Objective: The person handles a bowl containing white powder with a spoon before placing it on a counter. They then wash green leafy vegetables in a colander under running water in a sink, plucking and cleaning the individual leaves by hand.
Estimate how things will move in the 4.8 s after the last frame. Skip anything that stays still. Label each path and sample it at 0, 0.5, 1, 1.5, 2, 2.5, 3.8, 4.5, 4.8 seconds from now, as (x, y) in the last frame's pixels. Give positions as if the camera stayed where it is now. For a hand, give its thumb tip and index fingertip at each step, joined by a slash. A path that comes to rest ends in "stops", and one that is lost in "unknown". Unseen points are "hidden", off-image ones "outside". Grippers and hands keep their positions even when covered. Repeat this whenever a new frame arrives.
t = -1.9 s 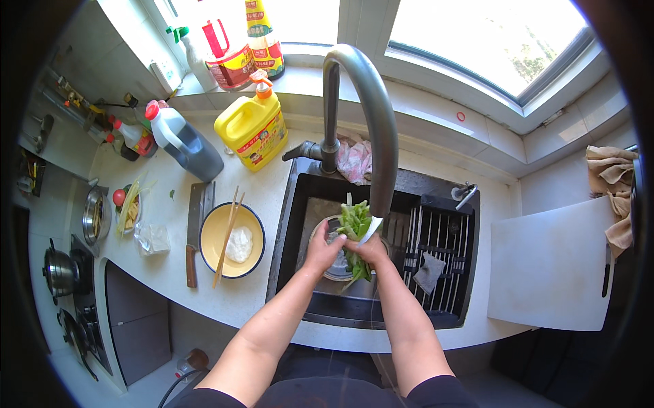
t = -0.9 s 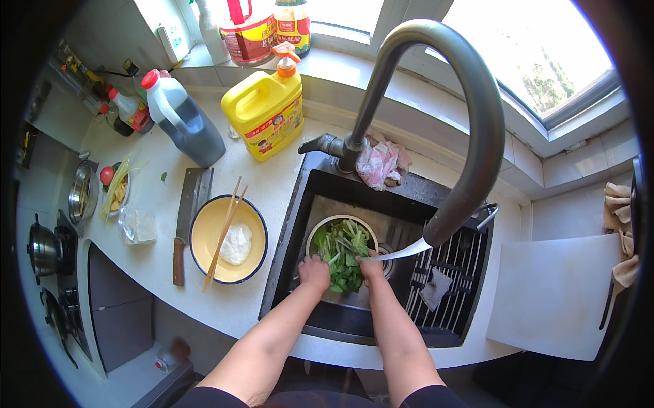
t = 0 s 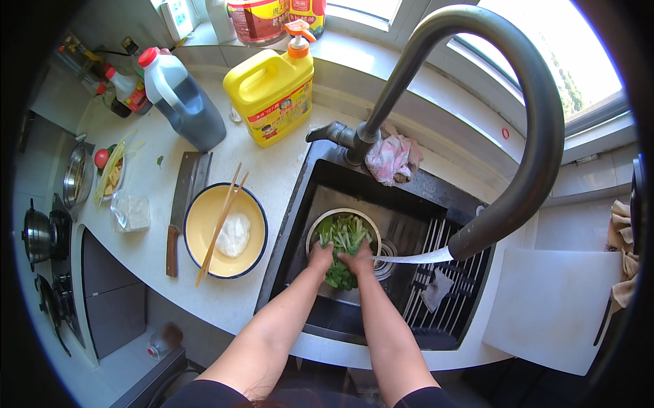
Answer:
left hand: (331, 242)/(322, 241) (331, 243)/(328, 241) (326, 243)/(323, 236) (331, 248)/(327, 244) (343, 252)/(345, 242) (333, 248)/(337, 244) (355, 257)/(340, 237) (344, 249)/(335, 244) (350, 257)/(338, 242)
right hand: (348, 251)/(358, 243) (358, 249)/(355, 244) (365, 253)/(372, 247) (358, 254)/(359, 249) (360, 259)/(359, 247) (349, 253)/(352, 250) (363, 242)/(357, 244) (368, 249)/(360, 248) (370, 245)/(359, 251)

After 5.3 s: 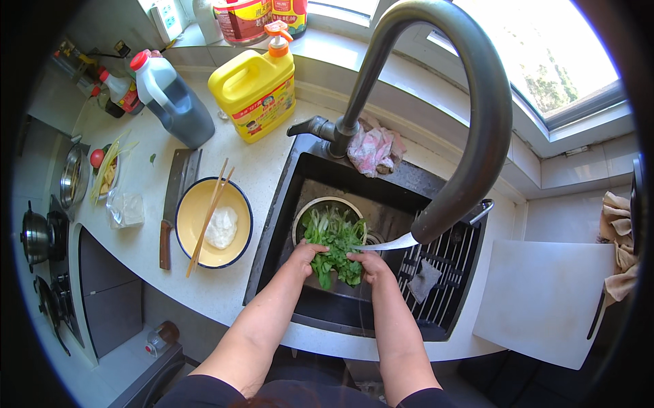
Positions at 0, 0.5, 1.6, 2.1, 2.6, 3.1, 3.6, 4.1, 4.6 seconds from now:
bunch of green leafy vegetables: (335, 246) (337, 240) (329, 237) (327, 235) (328, 232) (332, 240) (328, 234) (332, 240) (331, 239)
left hand: (327, 249)/(321, 236) (341, 244)/(333, 233) (327, 237)/(326, 236) (321, 245)/(305, 223) (321, 247)/(316, 233) (311, 233)/(311, 223) (325, 247)/(322, 228) (327, 233)/(315, 227) (315, 240)/(303, 224)
right hand: (348, 254)/(345, 247) (349, 231)/(341, 236) (330, 257)/(341, 235) (331, 253)/(344, 231) (331, 250)/(333, 236) (344, 238)/(354, 231) (325, 247)/(330, 231) (337, 237)/(347, 235) (345, 233)/(351, 225)

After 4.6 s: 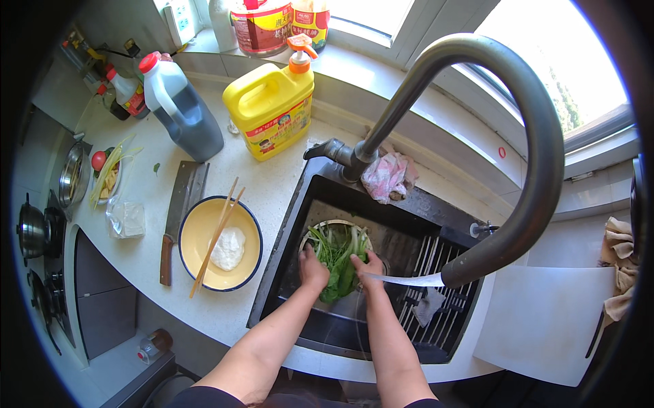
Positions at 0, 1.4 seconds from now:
left hand: (321, 261)/(309, 244) (328, 270)/(326, 249)
right hand: (351, 256)/(358, 248) (334, 276)/(341, 256)

